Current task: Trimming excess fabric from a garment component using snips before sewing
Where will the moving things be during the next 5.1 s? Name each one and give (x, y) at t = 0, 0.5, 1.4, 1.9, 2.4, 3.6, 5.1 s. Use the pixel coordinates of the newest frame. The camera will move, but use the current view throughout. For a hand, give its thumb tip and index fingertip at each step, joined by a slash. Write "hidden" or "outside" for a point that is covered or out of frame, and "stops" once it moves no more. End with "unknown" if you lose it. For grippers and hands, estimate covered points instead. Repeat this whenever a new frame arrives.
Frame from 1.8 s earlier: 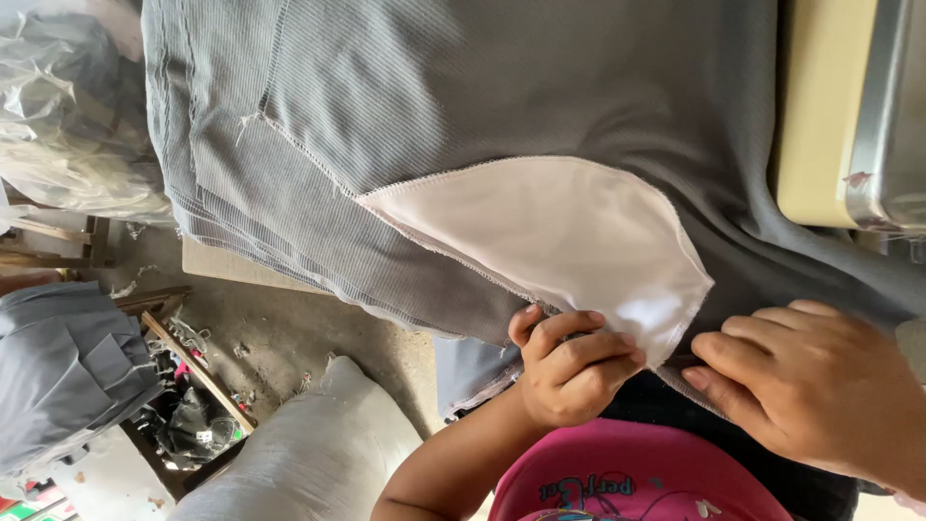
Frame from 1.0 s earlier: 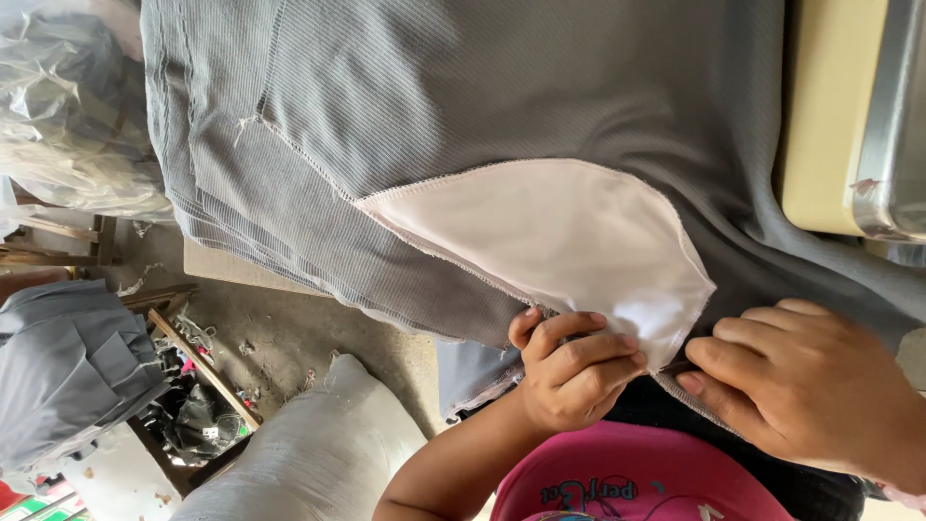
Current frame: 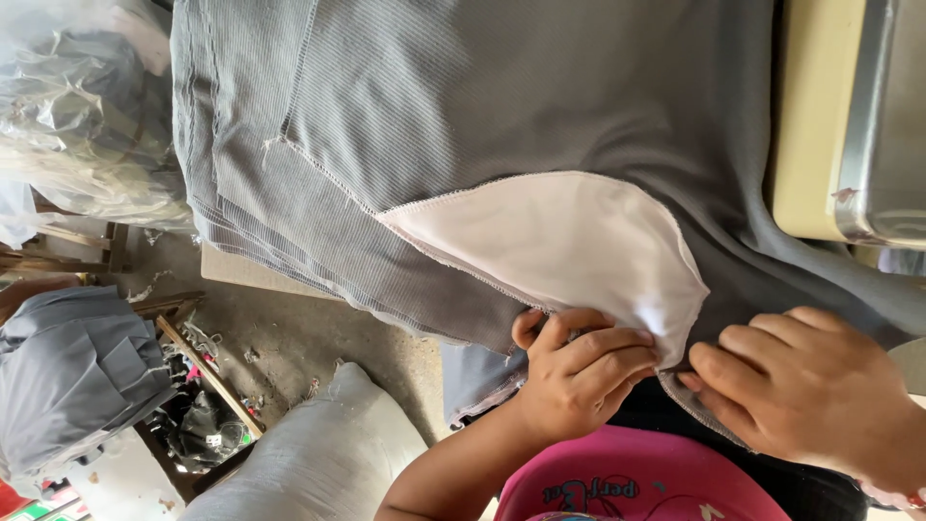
gray garment panel with white pocket: (564, 159) (564, 159) (559, 170) (560, 171) (564, 174) stops
left hand: (651, 361)/(654, 353) (651, 361)/(653, 352) (681, 355)/(675, 354) (680, 364)/(680, 353) (684, 363)/(681, 357) (676, 357)/(667, 351) (677, 352)/(665, 349)
right hand: (686, 377)/(706, 360) (689, 376)/(703, 356) (727, 401)/(733, 396) (719, 396)/(748, 393) (707, 393)/(727, 386) (732, 387)/(746, 369) (727, 377)/(742, 355)

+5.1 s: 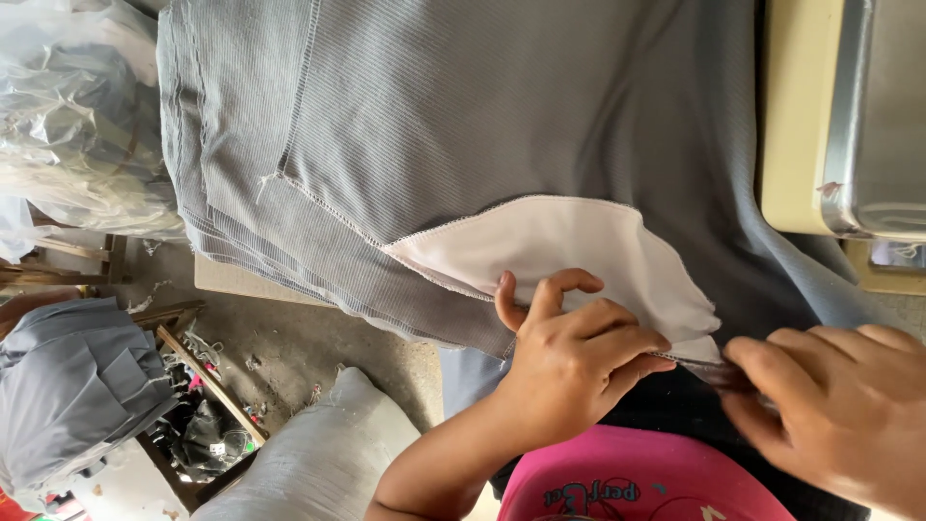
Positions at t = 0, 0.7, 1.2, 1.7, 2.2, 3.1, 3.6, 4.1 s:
gray garment panel with white pocket: (557, 179) (557, 182) (554, 174) (558, 177) (567, 186) (572, 190) stops
black thread snips: (728, 376) (736, 388) (742, 397) (721, 356) (725, 358) (732, 361) hidden hidden
left hand: (669, 351)/(657, 348) (684, 354)/(667, 349) (690, 353)/(673, 336) (675, 343)/(667, 338) (689, 349)/(676, 345) (683, 350)/(668, 344) (693, 349)/(676, 345) (695, 355)/(671, 336)
right hand: (722, 374)/(735, 352) (712, 362)/(731, 359) (740, 376)/(732, 352) (729, 359)/(748, 346) (718, 366)/(741, 350) (743, 360)/(767, 356) (729, 360)/(744, 349) (728, 366)/(737, 343)

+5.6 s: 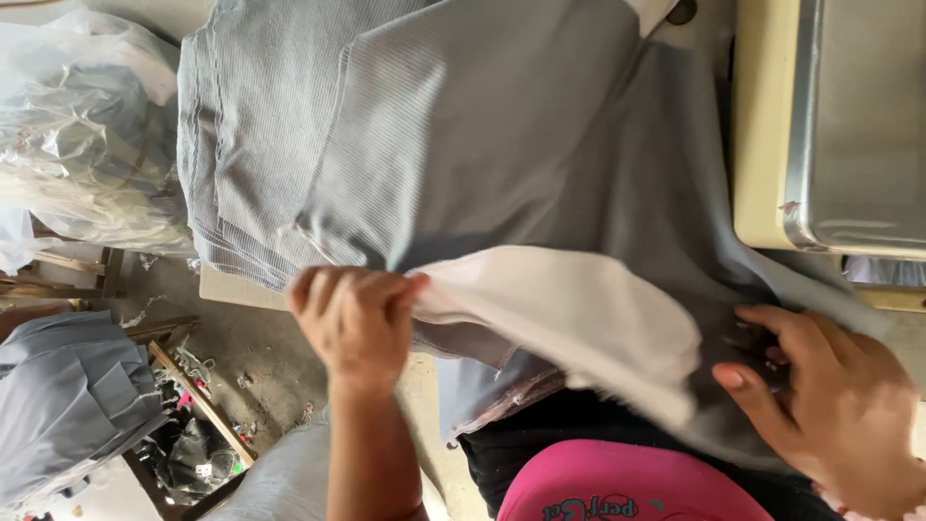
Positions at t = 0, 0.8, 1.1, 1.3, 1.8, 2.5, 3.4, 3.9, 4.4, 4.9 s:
black thread snips: hidden (792, 350) (774, 328) (768, 342) hidden hidden (724, 429) (719, 389) hidden hidden
left hand: (424, 295)/(396, 283) (629, 328)/(651, 304) (659, 390)/(642, 337) (650, 351)/(654, 347) (662, 362)/(673, 359) (660, 362)/(676, 365) (635, 361)/(676, 364) (578, 366)/(644, 352) (578, 373)/(653, 356) (616, 365)/(656, 351)
right hand: (723, 373)/(750, 313) (738, 333)/(731, 319) (712, 331)/(719, 291) (725, 368)/(725, 311) (727, 401)/(733, 382) (708, 410)/(732, 402) (742, 406)/(729, 397) (708, 415)/(706, 375) (681, 398)/(706, 385) (666, 413)/(679, 398)

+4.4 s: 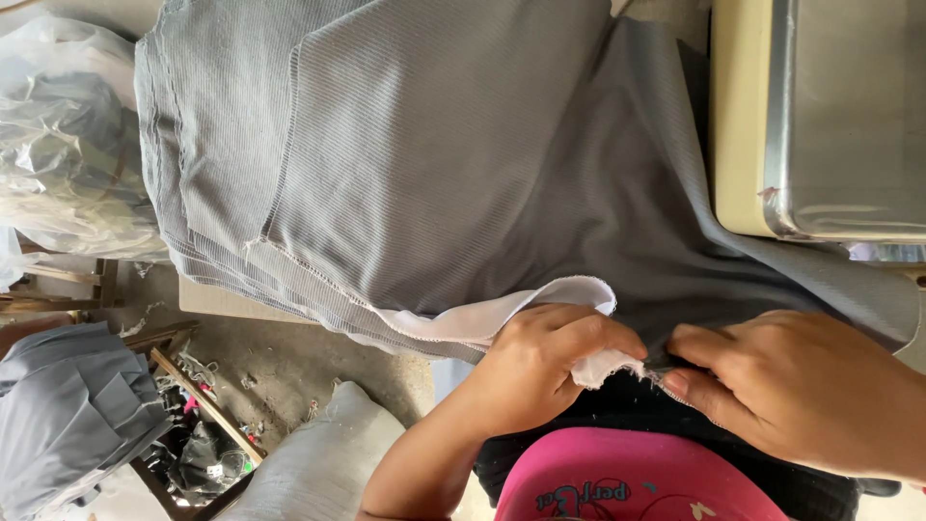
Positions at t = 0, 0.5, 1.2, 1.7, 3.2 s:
black thread snips: hidden hidden (683, 420) (679, 373) (647, 438)
left hand: (565, 370)/(639, 350) (603, 360)/(642, 345) (608, 346)/(620, 343) (592, 360)/(620, 359) (637, 346)/(622, 327)
right hand: (673, 388)/(698, 373) (658, 405)/(671, 389) (688, 380)/(691, 377) (669, 400)/(684, 378) (632, 461)/(652, 423)

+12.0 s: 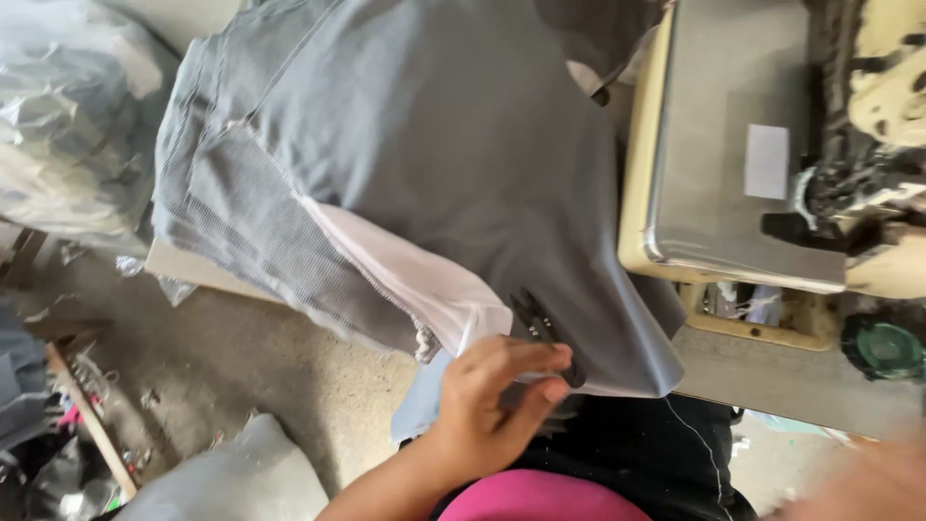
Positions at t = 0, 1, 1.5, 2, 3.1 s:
gray garment panel with white pocket: (470, 188) (461, 193) (451, 188) stops
black thread snips: (546, 336) (529, 328) (533, 295) (549, 355) (527, 335)
left hand: (562, 380)/(560, 360) (508, 367)/(472, 333) (461, 241)/(454, 227) (500, 249)/(500, 229) (511, 244)/(513, 217)
right hand: (886, 386)/(879, 389) (528, 356)/(532, 314) (563, 297)/(551, 290) (546, 381)/(556, 354) (532, 357)/(572, 351)

